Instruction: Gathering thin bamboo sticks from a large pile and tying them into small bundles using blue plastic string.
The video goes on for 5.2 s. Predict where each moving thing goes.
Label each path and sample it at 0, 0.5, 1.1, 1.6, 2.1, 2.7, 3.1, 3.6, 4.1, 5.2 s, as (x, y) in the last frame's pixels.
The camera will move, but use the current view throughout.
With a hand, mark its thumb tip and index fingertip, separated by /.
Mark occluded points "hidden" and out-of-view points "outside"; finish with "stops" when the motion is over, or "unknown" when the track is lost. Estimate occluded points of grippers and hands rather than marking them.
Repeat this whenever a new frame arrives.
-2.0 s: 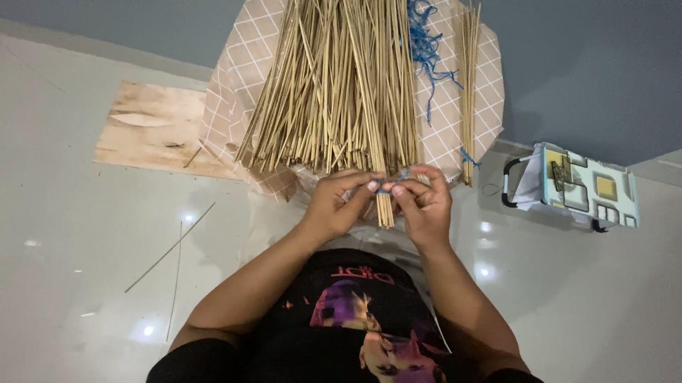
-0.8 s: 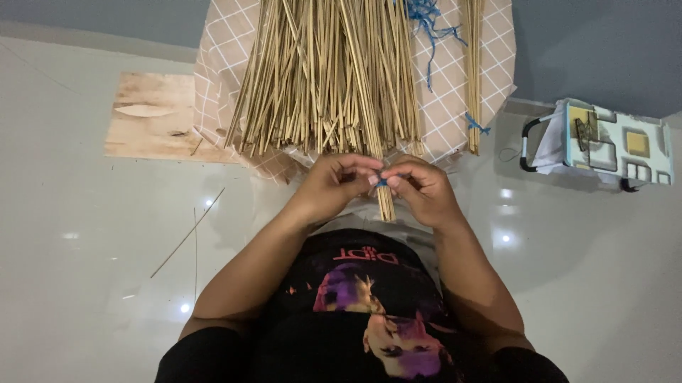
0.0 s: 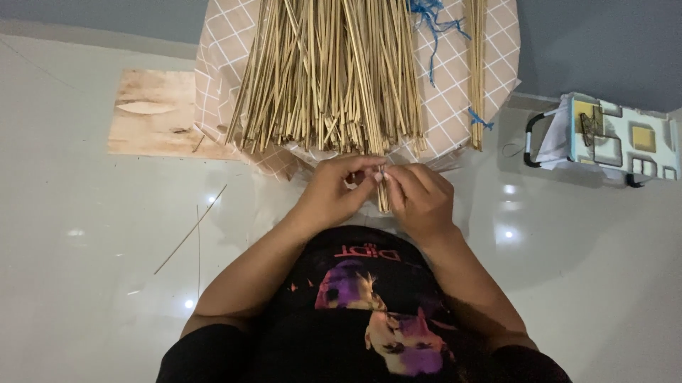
bamboo stick bundle tied with blue string: (367, 98) (370, 97) (378, 94) (365, 87) (418, 68) outside outside (481, 63) stops
left hand: (375, 180)/(385, 167) (374, 171)/(376, 168) (360, 163)/(360, 162) (375, 185)/(375, 182) (367, 185)/(367, 176) (372, 191)/(371, 188) (373, 191)/(374, 191) (375, 195)/(373, 194) (255, 75)/(256, 74) (259, 75)/(252, 86)
right hand: (392, 171)/(388, 169) (401, 166)/(394, 162) (421, 168)/(419, 171) (390, 184)/(400, 163) (421, 209)/(438, 154) (457, 116)/(460, 121) (545, 91)/(564, 75) (486, 119)/(490, 112) (474, 187)/(467, 184) (467, 186)/(455, 186)

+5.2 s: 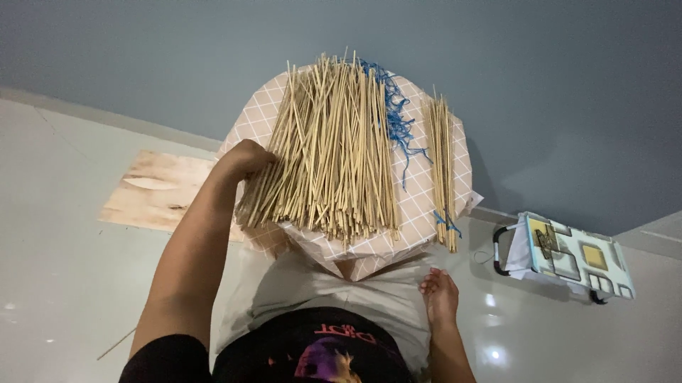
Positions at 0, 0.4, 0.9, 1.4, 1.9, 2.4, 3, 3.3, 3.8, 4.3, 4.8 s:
handful of thin bamboo sticks: (269, 154) (253, 145) (268, 123) (268, 132) (312, 163) (360, 189) (356, 195) (348, 171) (426, 167) (435, 178) (437, 173)
left hand: (273, 160)/(265, 168) (256, 145)/(258, 152) (273, 123)/(268, 127) (271, 134)/(278, 139) (309, 195)/(316, 202) (362, 234)/(368, 231) (355, 288)/(355, 301) (332, 231)/(345, 237) (371, 240)/(368, 257) (369, 248)/(367, 264) (357, 238)/(359, 262)
right hand: (444, 272)/(433, 271) (445, 272)/(433, 271) (445, 271)/(433, 269) (445, 270)/(432, 270) (409, 290)/(406, 312) (356, 274)/(350, 286) (355, 306)/(351, 313) (388, 253)/(378, 255) (382, 231)/(376, 234) (384, 237)/(383, 240) (413, 236)/(396, 234)

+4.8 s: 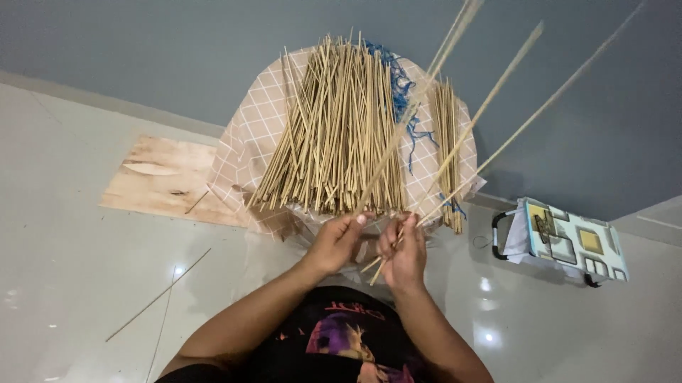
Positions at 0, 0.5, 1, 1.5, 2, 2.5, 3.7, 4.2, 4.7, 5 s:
handful of thin bamboo sticks: (442, 154) (489, 171) (482, 162) (500, 171) (488, 181) (482, 159) (534, 142) (517, 128) (511, 125) (520, 118)
left hand: (363, 219)/(365, 242) (376, 233)/(385, 247) (361, 221)/(371, 234) (373, 234)/(374, 256) (364, 232)/(383, 235) (377, 245)/(381, 227) (379, 248)/(382, 235) (380, 251)/(383, 241) (334, 181)/(334, 175) (295, 113)/(279, 125)
right hand: (417, 217)/(400, 216) (381, 225)/(374, 229) (402, 220)/(397, 220) (386, 226)/(382, 222) (419, 221)/(408, 220) (379, 227)/(382, 214) (487, 142)/(467, 164) (451, 157)/(441, 177) (448, 158)/(436, 182) (444, 162)/(429, 188)

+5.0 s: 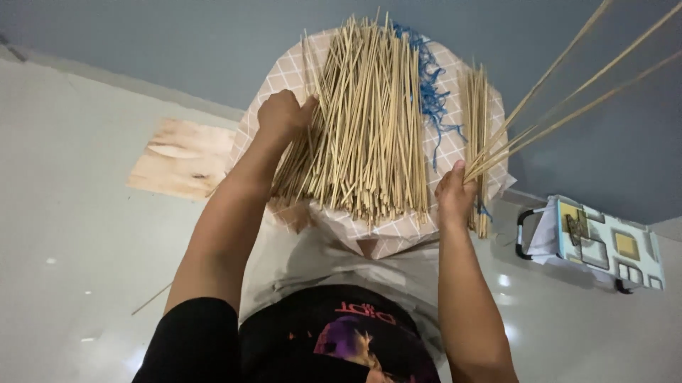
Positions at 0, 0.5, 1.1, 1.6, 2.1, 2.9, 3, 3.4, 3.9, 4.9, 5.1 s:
handful of thin bamboo sticks: (554, 115) (557, 107) (558, 113) (557, 117) (564, 123) (509, 137) (497, 121) (415, 123) (571, 125) (550, 128) (548, 132)
pair of thin bamboo sticks: hidden (311, 95) (303, 94) (328, 75) (309, 55) (339, 120) (341, 121) (367, 120) hidden hidden hidden
single thin bamboo stick: hidden hidden hidden hidden hidden hidden hidden hidden hidden (286, 87) (282, 68)
left hand: (310, 101)/(294, 112) (316, 97)/(304, 111) (302, 89)/(301, 92) (331, 82)/(330, 76) (312, 37)/(322, 22) (340, 149)/(351, 136) (342, 157)/(351, 145) (360, 175)/(365, 161) (316, 159)/(319, 150) (287, 90)/(291, 95) (275, 58)/(281, 61)
right hand: (465, 159)/(447, 186) (459, 161)/(444, 186) (461, 163)/(446, 187) (463, 165)/(448, 186) (466, 164)/(447, 183) (386, 206)/(371, 200) (392, 202)/(382, 189) (346, 220)/(342, 234) (486, 168)/(465, 186) (458, 169)/(442, 193) (458, 168)/(441, 193)

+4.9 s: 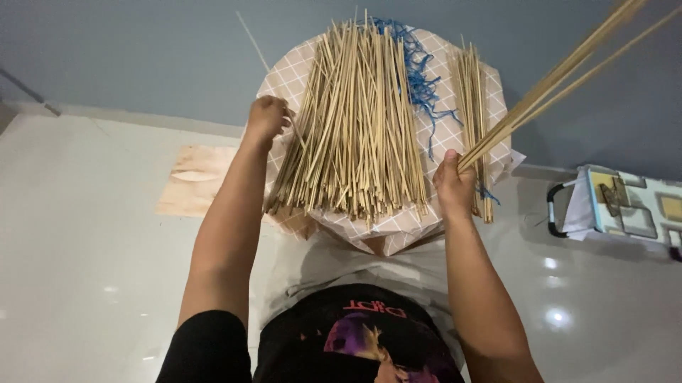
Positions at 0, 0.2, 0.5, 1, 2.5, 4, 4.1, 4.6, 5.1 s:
handful of thin bamboo sticks: (543, 94) (541, 99) (538, 98) (412, 123) (235, 110) (211, 149) (211, 150) (277, 203) (286, 258)
single thin bamboo stick: (279, 98) (268, 81) (267, 72) (391, 131) hidden hidden hidden hidden hidden
left hand: (280, 100)/(285, 105) (259, 73)/(267, 74) (254, 53)/(264, 53) (381, 163)/(395, 164) (314, 157)/(334, 184) (314, 182)/(323, 219) (313, 185)/(323, 222) (396, 236)/(389, 218) (357, 259)/(353, 243)
right hand: (454, 151)/(441, 178) (454, 150)/(440, 178) (452, 151)/(445, 176) (366, 220)/(371, 236) (366, 214)/(368, 216) (363, 229)/(356, 237) (357, 232)/(359, 244) (385, 237)/(393, 240) (381, 244)/(386, 236)

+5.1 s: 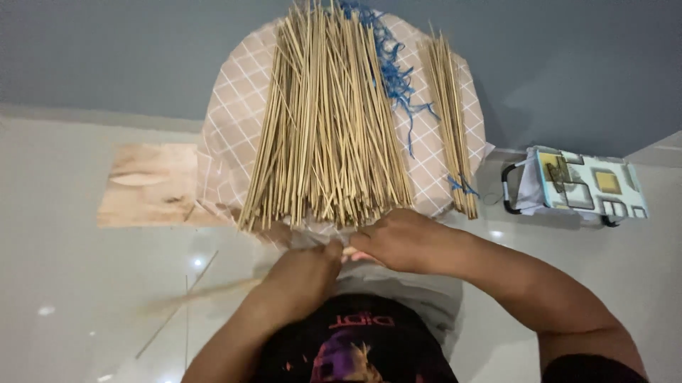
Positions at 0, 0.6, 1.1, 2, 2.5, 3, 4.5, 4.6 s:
handful of thin bamboo sticks: (256, 282) (251, 299) (254, 298) (289, 274) (268, 266) (265, 270) (218, 196) (262, 163)
piece of blue plastic string: hidden (416, 120) (428, 88) (394, 238) (384, 253) (370, 247) (399, 273) (405, 273)
left hand: (335, 271)/(329, 253) (336, 265)/(327, 265) (337, 263)/(327, 264) (357, 244)/(386, 203) (367, 251)/(389, 222) (353, 249)/(352, 230) (390, 258)/(395, 242) (403, 256)/(407, 241)
right hand: (360, 255)/(364, 244) (415, 112)/(416, 102) (434, 93)/(434, 74) (406, 217)/(402, 213) (417, 255)/(407, 253) (371, 256)/(365, 257) (388, 262)/(384, 269) (395, 260)/(389, 267)

